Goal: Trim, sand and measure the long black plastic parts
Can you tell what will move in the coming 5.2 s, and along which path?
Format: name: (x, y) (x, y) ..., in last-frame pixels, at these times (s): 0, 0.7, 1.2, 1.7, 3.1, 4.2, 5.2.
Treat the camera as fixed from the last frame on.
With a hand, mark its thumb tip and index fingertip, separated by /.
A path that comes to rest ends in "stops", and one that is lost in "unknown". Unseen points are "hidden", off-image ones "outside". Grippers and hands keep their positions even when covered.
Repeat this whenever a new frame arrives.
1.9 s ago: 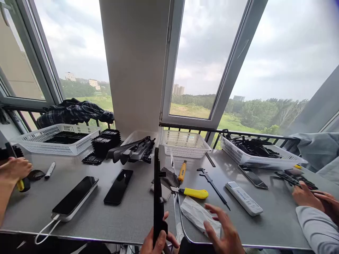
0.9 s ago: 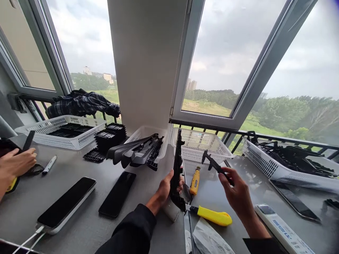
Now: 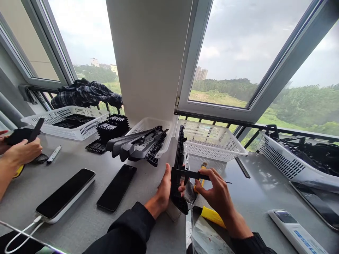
long black plastic part: (179, 171) (178, 169) (180, 170) (180, 172) (179, 174) (178, 183) (178, 193)
black caliper: (194, 175) (194, 174) (195, 174) (195, 174) (194, 175) (204, 168) (201, 171)
left hand: (168, 161)/(187, 167) (169, 160)/(185, 165) (175, 164)/(186, 168) (175, 164)/(187, 169) (178, 167)/(190, 169) (180, 169)/(188, 175) (178, 166)/(193, 175)
right hand: (198, 178)/(198, 175) (198, 178)/(196, 172) (198, 179)/(198, 173) (197, 180)/(196, 173) (198, 180)/(198, 175) (205, 173)/(207, 168) (205, 175)/(205, 171)

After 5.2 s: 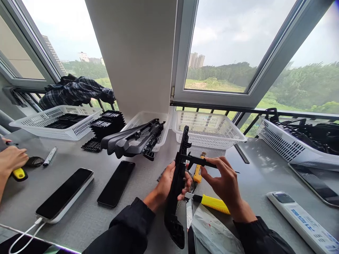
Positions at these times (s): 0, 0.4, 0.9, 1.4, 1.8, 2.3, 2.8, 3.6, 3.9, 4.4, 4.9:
long black plastic part: (176, 185) (176, 186) (176, 186) (179, 196) (176, 199) (176, 198) (176, 200) (178, 192) stops
black caliper: (199, 162) (196, 162) (198, 161) (208, 156) (204, 160) (202, 158) (200, 160) (212, 160) (213, 159) (216, 157) (217, 157)
left hand: (175, 159)/(191, 166) (175, 159)/(192, 166) (174, 157)/(192, 166) (173, 158)/(189, 158) (180, 161)/(191, 174) (182, 164)/(190, 176) (181, 164)/(189, 175) (177, 160)/(185, 168) stops
right hand: (203, 165)/(203, 161) (199, 166)/(198, 161) (202, 165)/(202, 159) (209, 161)/(213, 156) (204, 163)/(206, 158) (203, 164)/(203, 157) (202, 165)/(202, 158) (213, 164)/(215, 161) (216, 164)/(215, 160) (217, 162)/(217, 159) (217, 160)/(219, 157)

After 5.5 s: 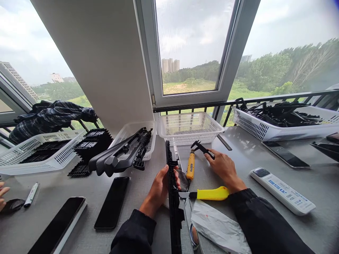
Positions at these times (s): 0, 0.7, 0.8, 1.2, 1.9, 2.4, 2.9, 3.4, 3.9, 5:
black caliper: (205, 150) (228, 144) (228, 147) (220, 150) (219, 150) (222, 149) (220, 149) (215, 149) (220, 150) (213, 150)
right hand: (206, 154)/(207, 150) (215, 143)/(215, 145) (213, 144)/(214, 146) (208, 147)/(209, 148) (212, 144)/(209, 146) (215, 144)/(214, 144) (216, 143)/(214, 144) (219, 143)/(210, 144) (219, 146)/(215, 147) (212, 145)/(209, 147)

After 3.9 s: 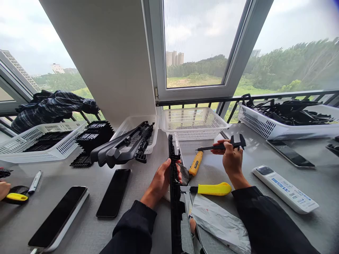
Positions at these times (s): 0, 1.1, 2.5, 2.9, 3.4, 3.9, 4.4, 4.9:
long black plastic part: (175, 192) (178, 194) (157, 194) (160, 199) (170, 187) stops
black caliper: (224, 146) (216, 145) (223, 147) (225, 147) (222, 145) (225, 147) (227, 146) (222, 146)
orange-handled deburring tool: (196, 163) (196, 163) (196, 163) (196, 163) (199, 162) (195, 158) (193, 158) (184, 147)
left hand: (172, 158)/(181, 163) (173, 159)/(181, 163) (166, 157)/(165, 166) (161, 162)/(160, 159) (198, 172)/(196, 160) (188, 162)/(189, 161) (186, 162)/(187, 161) (180, 154)/(182, 154)
right hand: (223, 142)/(218, 143) (216, 141)/(212, 142) (225, 143)/(219, 144) (225, 142)/(220, 144) (224, 142)/(219, 144) (228, 142)/(222, 143) (229, 142)/(223, 144) (222, 139)/(217, 142)

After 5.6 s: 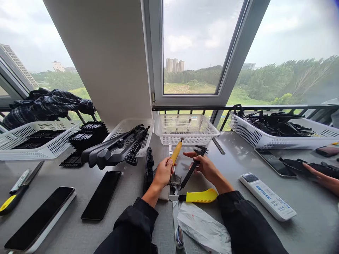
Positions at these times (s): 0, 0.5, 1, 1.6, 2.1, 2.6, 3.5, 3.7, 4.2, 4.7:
black caliper: (192, 167) (193, 163) (193, 164) (191, 164) (191, 164) (192, 164) (208, 159) (209, 167) (213, 176) (213, 176)
orange-handled deburring tool: (176, 152) (188, 164) (189, 164) (187, 164) (186, 164) (187, 164) (191, 166) stops
left hand: (174, 158)/(177, 160) (187, 174)/(187, 168) (188, 166)/(183, 159) (175, 165)/(171, 156) (180, 169)/(178, 160) (172, 174)/(175, 175) (136, 206)/(136, 214) (135, 206)/(136, 213) (140, 211)/(136, 205) (137, 212)/(133, 204)
right hand: (192, 159)/(186, 156) (190, 154)/(190, 157) (190, 154)/(189, 156) (188, 155)/(188, 156) (188, 155)/(188, 156) (188, 155)/(188, 157) (205, 156)/(213, 157) (208, 161)/(213, 160) (213, 186)/(216, 184) (204, 203)/(198, 193)

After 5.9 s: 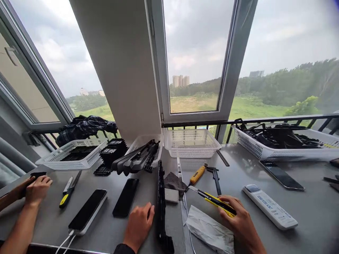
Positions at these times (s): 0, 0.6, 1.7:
long black plastic part: (161, 205) (161, 205) (183, 194)
yellow utility knife: (217, 202) (235, 205) (217, 215)
left hand: (152, 206)/(152, 215) (155, 206)/(154, 215) (178, 193)/(187, 191)
right hand: (219, 206)/(216, 200) (233, 210)/(237, 204) (215, 222)/(212, 211)

